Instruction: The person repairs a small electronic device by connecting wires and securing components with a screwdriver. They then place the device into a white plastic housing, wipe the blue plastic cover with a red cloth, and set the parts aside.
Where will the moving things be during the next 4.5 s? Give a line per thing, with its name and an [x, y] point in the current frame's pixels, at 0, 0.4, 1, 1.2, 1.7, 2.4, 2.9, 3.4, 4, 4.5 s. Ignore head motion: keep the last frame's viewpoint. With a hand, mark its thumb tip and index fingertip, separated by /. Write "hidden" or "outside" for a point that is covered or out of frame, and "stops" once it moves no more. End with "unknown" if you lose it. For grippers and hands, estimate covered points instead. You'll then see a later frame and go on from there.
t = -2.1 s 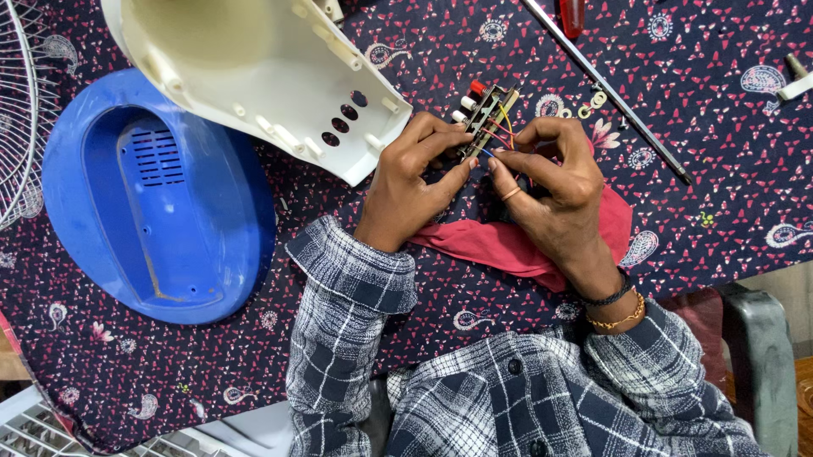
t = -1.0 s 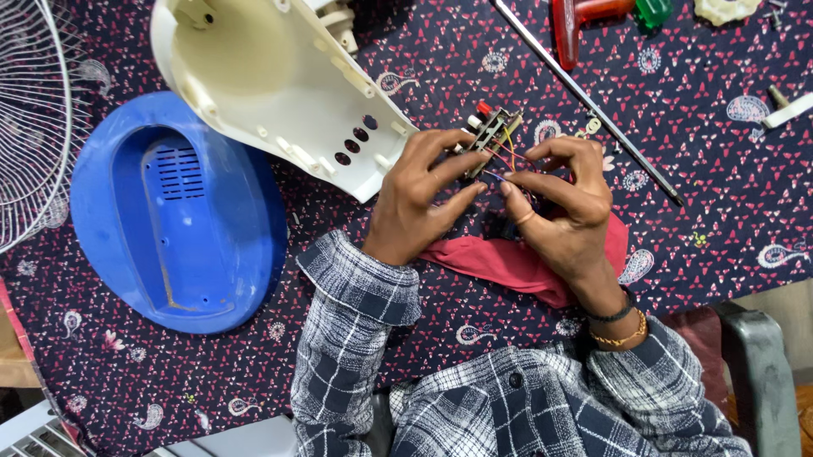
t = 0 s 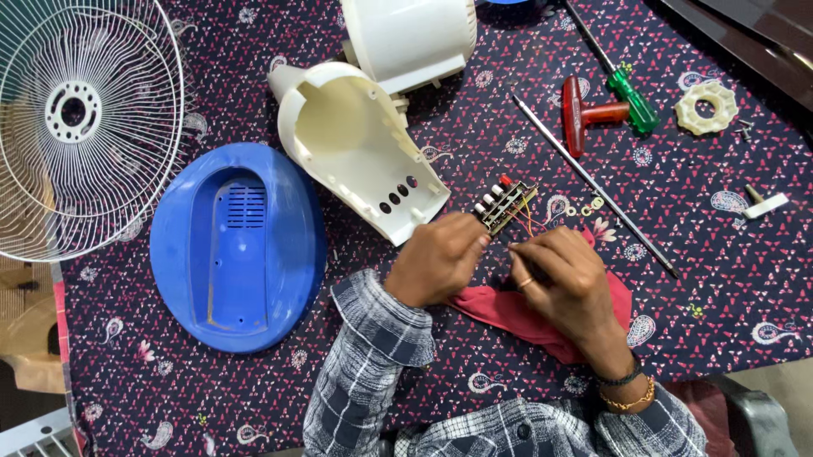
left hand: [485, 237]/[478, 239] [493, 247]/[494, 215] [490, 242]/[496, 214] [490, 241]/[496, 214] [496, 235]/[492, 220] [505, 238]/[504, 225] [502, 239]/[503, 229] [496, 243]/[491, 215] stops
right hand: [514, 257]/[517, 247] [506, 238]/[517, 230] [506, 232]/[516, 226] [506, 232]/[516, 228] [518, 229]/[526, 229] [514, 238]/[522, 235] [511, 241]/[518, 236] [519, 245]/[524, 236] [509, 241]/[522, 240] [509, 241]/[522, 241]

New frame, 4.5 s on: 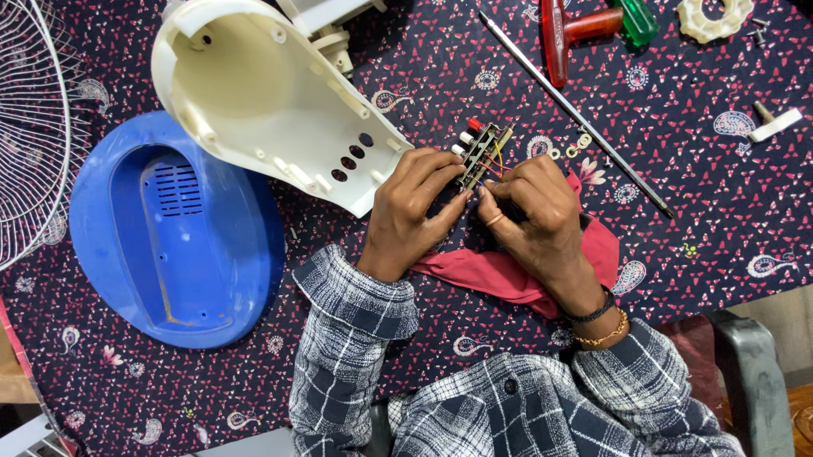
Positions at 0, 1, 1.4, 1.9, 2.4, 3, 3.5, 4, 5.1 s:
push-button switch assembly with wires: [481, 154] [482, 152] [481, 150] [485, 142] [489, 151] [484, 149] [490, 143] [499, 141] [485, 146]
left hand: [463, 194]/[460, 166] [459, 191]/[463, 164] [459, 181]/[460, 171] [468, 197]/[477, 181] [478, 191]/[477, 179] [471, 179]/[470, 173] [472, 171]/[471, 164] [484, 183]/[482, 165] [469, 186]/[468, 169]
right hand: [481, 193]/[496, 193] [477, 190]/[483, 179] [476, 191]/[480, 177] [485, 180]/[484, 172] [494, 182]/[495, 178] [488, 195]/[485, 177] [482, 195]/[489, 172] [487, 186]/[495, 171] [487, 193]/[491, 176]

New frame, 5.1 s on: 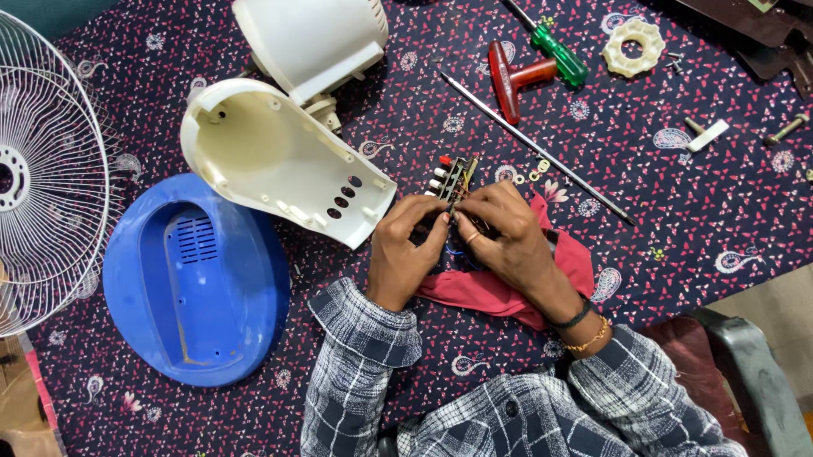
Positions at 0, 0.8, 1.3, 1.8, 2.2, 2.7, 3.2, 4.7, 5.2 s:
push-button switch assembly with wires: [452, 182] [443, 181] [442, 182] [446, 183] [439, 199] [445, 201] [483, 179] [450, 213] [433, 214]
white plastic fan stand housing: [276, 156] [276, 156] [276, 156] [276, 156] [276, 156] [271, 179] [348, 178] [366, 173] [362, 167]
left hand: [443, 217]/[440, 203] [420, 231]/[446, 208] [417, 227]/[442, 208] [418, 228]/[443, 213] [406, 235]/[422, 224] [311, 239]/[276, 219] [406, 243]/[385, 220] [433, 255]/[423, 244] [439, 257]/[416, 228]
right hand: [460, 222]/[461, 207] [448, 237]/[456, 204] [458, 217]/[455, 202] [476, 223]/[453, 203] [467, 206]/[482, 163] [451, 197]/[436, 171] [490, 164]/[472, 149] [458, 225]/[466, 206] [432, 219]/[445, 205]

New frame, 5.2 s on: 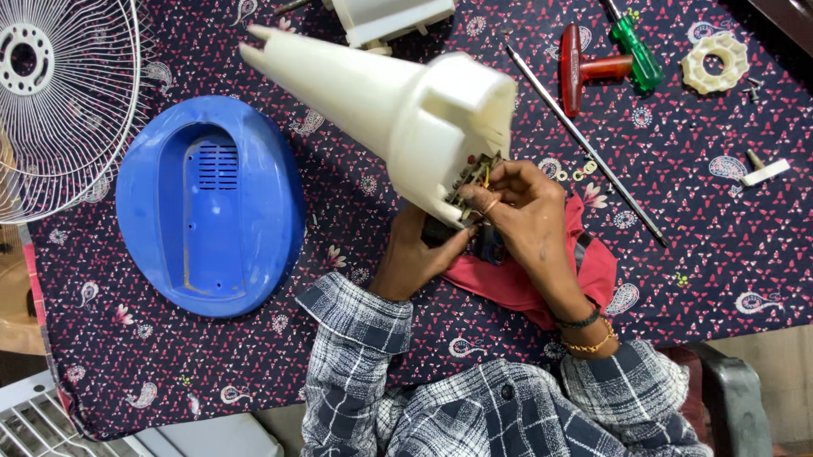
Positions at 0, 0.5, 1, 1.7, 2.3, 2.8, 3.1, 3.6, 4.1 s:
push-button switch assembly with wires: [473, 187] [457, 182] [458, 186] stops
white plastic fan stand housing: [413, 121] [384, 126] [389, 132] [375, 156] [384, 142] stops
long metal screwdriver shaft: [587, 145] [587, 145] [587, 145] [587, 145] [587, 145] [583, 144] [596, 138] [771, 62] [757, 64]
left hand: [471, 232]/[454, 198] [457, 213]/[439, 192] [455, 205]/[436, 191] [449, 217]/[430, 201] [453, 212]/[445, 202] [462, 209]/[448, 195] [456, 204]/[447, 196] stops
right hand: [472, 192]/[487, 180] [520, 183]/[516, 169] [508, 199]/[508, 173] [500, 188]/[502, 168] [498, 199]/[496, 166] [568, 155]/[584, 137] [593, 134]/[604, 134] [758, 64]/[726, 82] [747, 63]/[730, 60]

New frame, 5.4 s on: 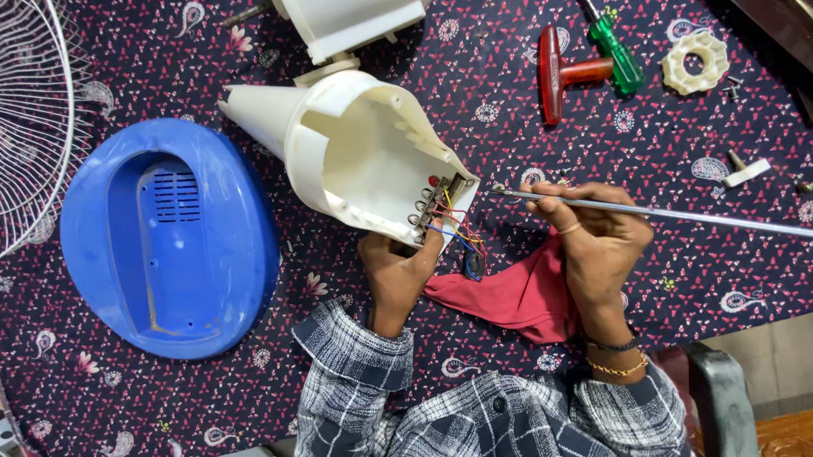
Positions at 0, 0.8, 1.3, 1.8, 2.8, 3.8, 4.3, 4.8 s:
long metal screwdriver shaft: [661, 213] [641, 261] [717, 239] [716, 289] [748, 346] [602, 290] [550, 271] [593, 227]
right hand: [549, 199]/[566, 193] [519, 206]/[531, 202] [637, 188]/[649, 183] [644, 205]/[655, 206] [682, 267]/[688, 264] [661, 270]/[664, 265] [567, 307]/[565, 276] [636, 255]/[611, 230]

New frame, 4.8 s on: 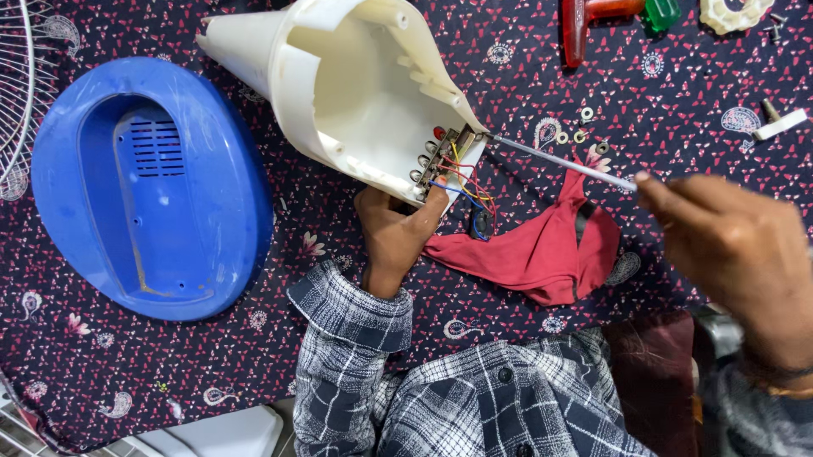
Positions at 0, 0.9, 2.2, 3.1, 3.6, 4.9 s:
white plastic fan stand housing: [356, 91] [348, 98] [345, 113] [342, 109] [339, 96] [333, 107]
long metal screwdriver shaft: [616, 182] [685, 168] [504, 298] [485, 307] [483, 298] [533, 245]
right hand: [662, 213]/[637, 185] [740, 197]/[717, 156] [538, 352]/[532, 320] [513, 356]/[509, 352] [511, 337]/[505, 338] [549, 279]/[548, 264]

